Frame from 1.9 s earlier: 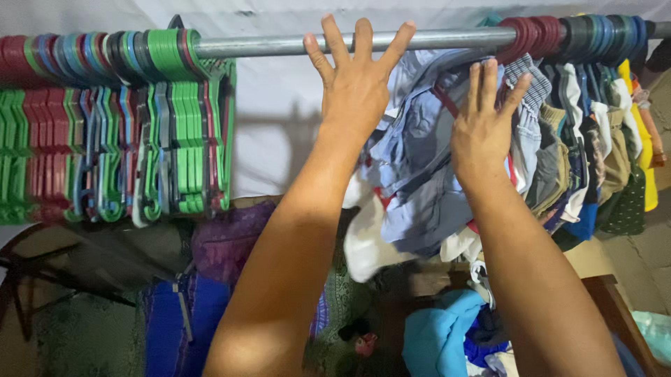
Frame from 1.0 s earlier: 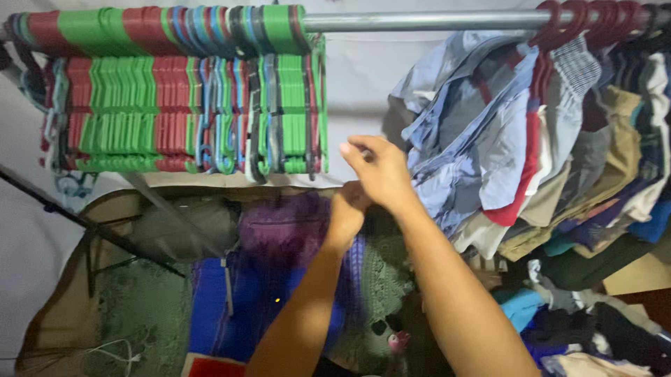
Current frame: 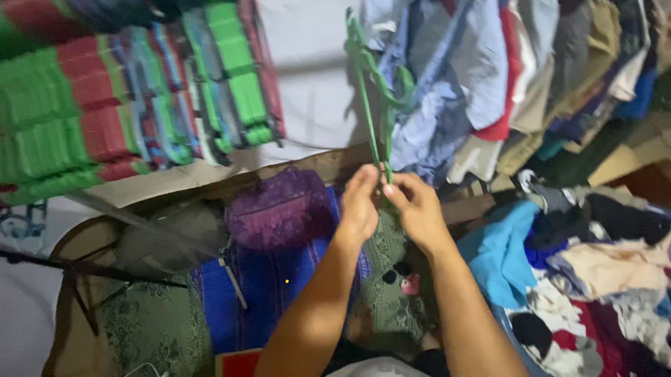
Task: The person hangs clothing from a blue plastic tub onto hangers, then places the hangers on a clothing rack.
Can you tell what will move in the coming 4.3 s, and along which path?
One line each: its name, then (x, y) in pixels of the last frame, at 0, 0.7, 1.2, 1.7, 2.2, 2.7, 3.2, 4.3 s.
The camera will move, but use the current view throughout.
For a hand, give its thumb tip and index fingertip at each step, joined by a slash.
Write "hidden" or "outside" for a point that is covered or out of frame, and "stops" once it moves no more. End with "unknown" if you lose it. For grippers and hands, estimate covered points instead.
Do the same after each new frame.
green plastic hanger: (382, 103) outside outside outside outside outside (669, 240) (647, 239)
dark gray sock: hidden (539, 207) (539, 207) (544, 210) (584, 193) (565, 187) (543, 179) hidden
left hand: (366, 169)/(382, 169) (561, 241)/(557, 236) (530, 235)/(525, 216) (530, 193)/(517, 191) (580, 175)/(582, 176) (566, 141)/(557, 147) (551, 187)/(550, 174) (541, 197)/(536, 190)
right hand: (386, 189)/(383, 181) (640, 249)/(640, 233) (647, 265)/(637, 253) (637, 260)/(629, 247) (619, 253)/(615, 240) (619, 256)/(616, 244) (612, 261)/(614, 247) (610, 259)/(601, 249)

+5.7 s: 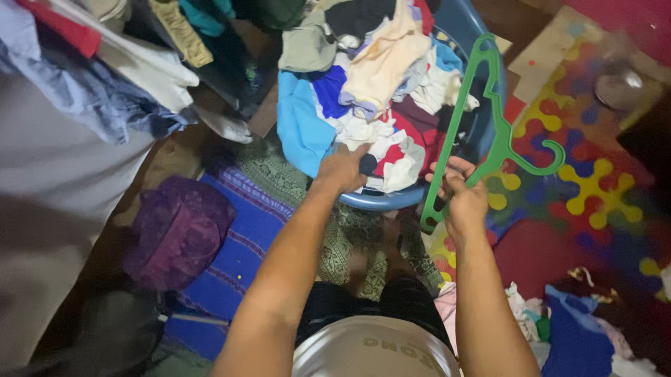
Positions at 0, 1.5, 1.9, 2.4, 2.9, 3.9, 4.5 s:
green plastic hanger: (484, 136) (479, 170) (478, 181) (485, 215) (462, 233) (476, 188) (468, 134)
small black and white garment: (370, 165) (410, 184) (418, 230) (381, 233) hidden hidden hidden
left hand: (361, 180)/(362, 150) (400, 174)/(387, 140) (416, 222)/(414, 203) (377, 221)/(376, 214) (401, 216)/(403, 198) (425, 267)/(416, 256) (415, 168)/(401, 150)
right hand: (451, 172)/(449, 163) (451, 198)/(443, 186) (451, 210)/(439, 201) (447, 245)/(444, 222) (417, 250)/(434, 235) (443, 242)/(450, 222) (445, 192)/(453, 168)

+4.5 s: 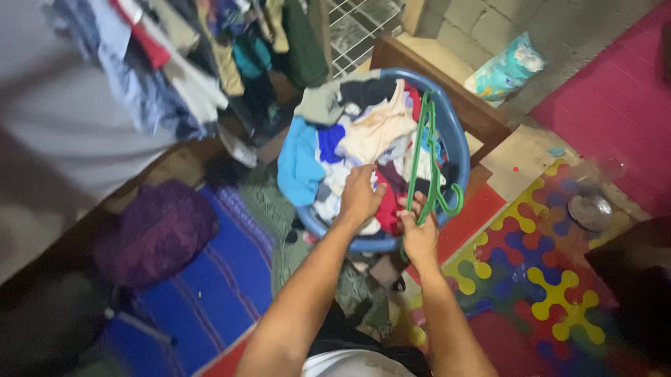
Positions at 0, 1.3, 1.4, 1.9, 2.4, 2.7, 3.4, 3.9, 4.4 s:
green plastic hanger: (430, 168) (452, 94) (444, 82) (471, 71) (464, 74) (448, 54) (424, 61) (470, 95) (534, 110)
black garment: (367, 93) (368, 74) (366, 79) (384, 97) (377, 109) (372, 109) (376, 121) (423, 145) (464, 145)
left hand: (383, 187)/(374, 170) (365, 58)/(371, 61) (358, 51)/(372, 52) (356, 81)/(367, 88) (340, 86)/(353, 90) (347, 83)/(359, 94) (383, 104)/(387, 116) (416, 144)/(438, 130) (457, 152)/(463, 140)
right hand: (405, 213)/(415, 195) (405, 121)/(414, 113) (402, 112)/(405, 103) (417, 119)/(427, 86) (414, 117)/(429, 94) (393, 106)/(432, 81) (384, 114)/(399, 89) (426, 141)/(449, 115) (474, 141)/(496, 122)

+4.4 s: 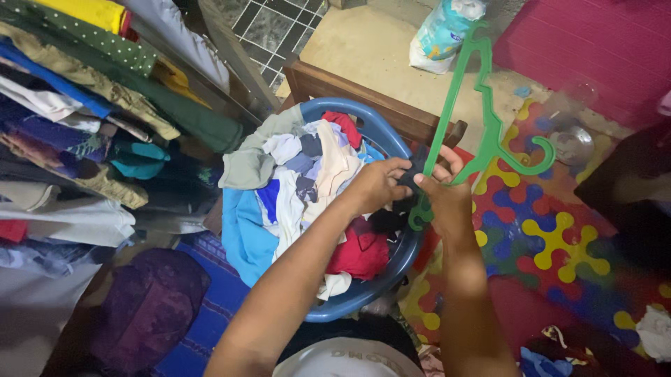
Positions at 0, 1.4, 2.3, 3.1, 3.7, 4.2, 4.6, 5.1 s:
green plastic hanger: (472, 128) (535, 80) (427, 123) (330, 155) (333, 163) (340, 160) (367, 146) (387, 149)
black garment: (412, 173) (420, 137) (440, 128) stops
small navy patterned sock: (306, 188) (306, 188) (306, 188) (286, 221) (277, 203) (333, 203) (382, 179) hidden
left hand: (405, 191)/(409, 171) (386, 155)/(393, 153) (384, 176)/(379, 167) (280, 210)/(286, 198) (273, 186)/(260, 187) (332, 181)/(339, 182) (367, 160)/(371, 169) (391, 167)/(386, 164)
right hand: (418, 177)/(436, 147) (495, 119)/(520, 97) (398, 170)/(407, 149) (317, 203)/(318, 183) (313, 208)/(317, 189) (350, 203)/(349, 179) (374, 196)/(389, 159) (443, 178)/(455, 159)

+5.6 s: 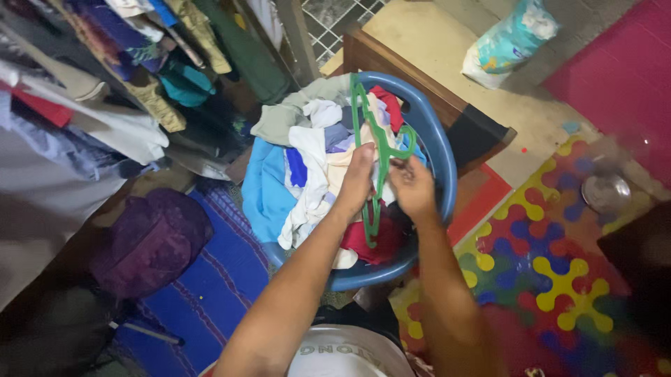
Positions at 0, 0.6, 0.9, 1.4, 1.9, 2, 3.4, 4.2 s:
green plastic hanger: (374, 155) (274, 174) (263, 181) (246, 184) (243, 189) (241, 190) (300, 175) (291, 151)
small white shirt: (307, 178) (309, 190) (304, 196) (282, 195) (319, 182) (319, 182) (297, 205) (291, 194)
left hand: (374, 160)/(374, 146) (286, 183)/(286, 172) (268, 192)/(269, 172) (249, 197)/(254, 174) (245, 207)/(252, 181) (244, 207)/(251, 181) (200, 220)/(158, 192) (257, 188)/(257, 172)
right hand: (389, 170)/(391, 159) (317, 198)/(328, 189) (323, 170)/(312, 162) (323, 162)/(306, 148) (338, 198)/(341, 192) (323, 210)/(329, 200) (298, 169)/(306, 168) (315, 151)/(322, 153)

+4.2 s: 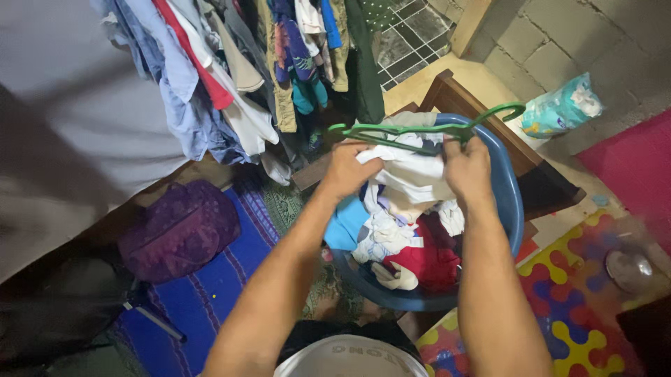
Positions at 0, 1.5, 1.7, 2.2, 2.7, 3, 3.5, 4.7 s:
green plastic hanger: (419, 134) (434, 178) (430, 176) (397, 155) (358, 156) (313, 158) (253, 156) (226, 164)
small white shirt: (409, 173) (361, 149) (371, 164) (359, 178) (313, 184) (295, 193) (278, 185) (248, 207)
left hand: (381, 162)/(379, 150) (373, 120)/(368, 112) (391, 133)/(389, 121) (361, 145)/(341, 133) (313, 158)/(296, 149) (260, 169)/(242, 163) (178, 203)/(153, 201) (185, 214)/(174, 210)
right hand: (448, 134)/(447, 140) (447, 192)/(433, 191) (433, 186)/(419, 187) (425, 164)/(412, 159) (342, 175)/(340, 178) (329, 163)/(317, 159) (343, 118)/(327, 127) (294, 136)/(286, 99)

